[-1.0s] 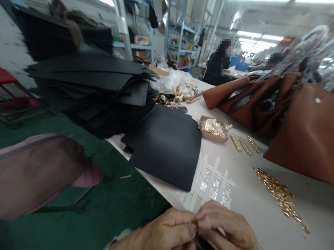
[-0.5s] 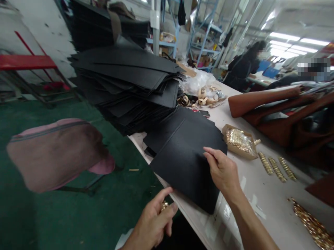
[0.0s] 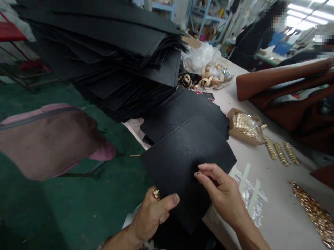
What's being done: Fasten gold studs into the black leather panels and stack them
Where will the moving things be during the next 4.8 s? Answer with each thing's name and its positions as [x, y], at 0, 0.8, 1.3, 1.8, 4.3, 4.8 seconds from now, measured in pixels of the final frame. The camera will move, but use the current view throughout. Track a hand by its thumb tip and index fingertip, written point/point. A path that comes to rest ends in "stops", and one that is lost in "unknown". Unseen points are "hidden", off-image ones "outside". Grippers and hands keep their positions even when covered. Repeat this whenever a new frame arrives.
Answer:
black leather panel: [188, 167] [190, 161] [202, 155] [188, 160] outside [287, 230]
strip of gold studs: [157, 194] [141, 180] [152, 197] hidden hidden outside
small gold stud: [198, 173] [189, 174] [189, 175] [190, 172] hidden hidden
left hand: [178, 194]/[175, 198] [154, 168]/[142, 152] [158, 184]/[166, 167] unknown
right hand: [199, 173]/[196, 169] [189, 174]/[188, 174] [189, 176]/[188, 175] [190, 171]/[189, 172] [305, 233]/[291, 213] [319, 249]/[310, 233]

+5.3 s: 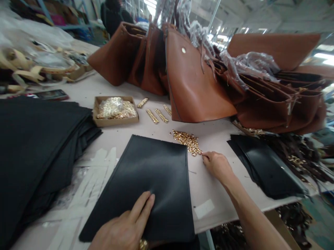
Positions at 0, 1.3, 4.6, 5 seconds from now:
black leather panel: [146, 186] [135, 187] [279, 186] [279, 186]
strip of gold studs: [143, 244] outside outside outside
left hand: [131, 234]/[153, 199] [145, 234]/[152, 207] outside outside
right hand: [205, 156]/[204, 157] [152, 197]/[149, 202] unknown

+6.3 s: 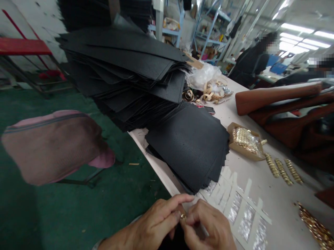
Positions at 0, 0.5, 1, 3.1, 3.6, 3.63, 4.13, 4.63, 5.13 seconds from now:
black leather panel: [190, 146] [187, 148] [196, 196] hidden outside outside [267, 247] [266, 245] [263, 244]
strip of gold studs: [182, 217] [159, 184] [158, 202] hidden outside outside outside outside hidden
left hand: [181, 212]/[192, 200] [171, 178]/[168, 170] [183, 204]/[185, 194] unknown
right hand: [190, 219]/[189, 230] [201, 145]/[197, 146] [209, 202]/[203, 201] outside outside outside outside outside outside

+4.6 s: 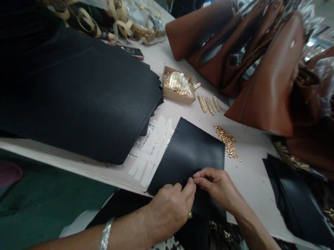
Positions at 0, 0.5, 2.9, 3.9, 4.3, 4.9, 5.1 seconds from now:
black leather panel: [192, 165] [192, 168] [300, 198] stops
black leather panel: [83, 97] [83, 97] [83, 97] [83, 97] [84, 110] [84, 114] [100, 141]
strip of gold studs: [189, 215] hidden hidden [76, 191] [32, 173] [7, 162] [32, 190]
small gold stud: hidden hidden hidden [141, 153] [124, 115] hidden hidden
right hand: [196, 179]/[193, 181] [194, 177]/[197, 179] [321, 207]/[317, 202] [138, 148]/[140, 154] [124, 114]/[124, 111] [116, 123]/[119, 123] [137, 141]/[136, 142]

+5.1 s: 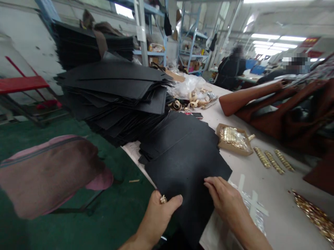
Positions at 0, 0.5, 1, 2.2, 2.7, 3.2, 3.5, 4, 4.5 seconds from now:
black leather panel: [188, 177] outside outside [245, 238] [261, 230] [252, 229] [260, 236] [260, 234] [259, 232]
strip of gold studs: [163, 199] [202, 248] hidden hidden outside outside outside outside hidden
left hand: [183, 194]/[179, 197] outside unknown
right hand: [208, 184]/[204, 184] [244, 242]/[234, 234] outside [248, 239]/[258, 243] outside outside outside outside outside

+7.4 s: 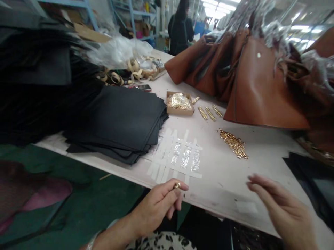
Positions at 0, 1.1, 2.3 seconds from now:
left hand: [183, 187]/[188, 190] [127, 175]/[132, 195] [110, 174]/[117, 191]
right hand: [255, 187]/[254, 180] [135, 175]/[124, 182] [115, 178]/[108, 182]

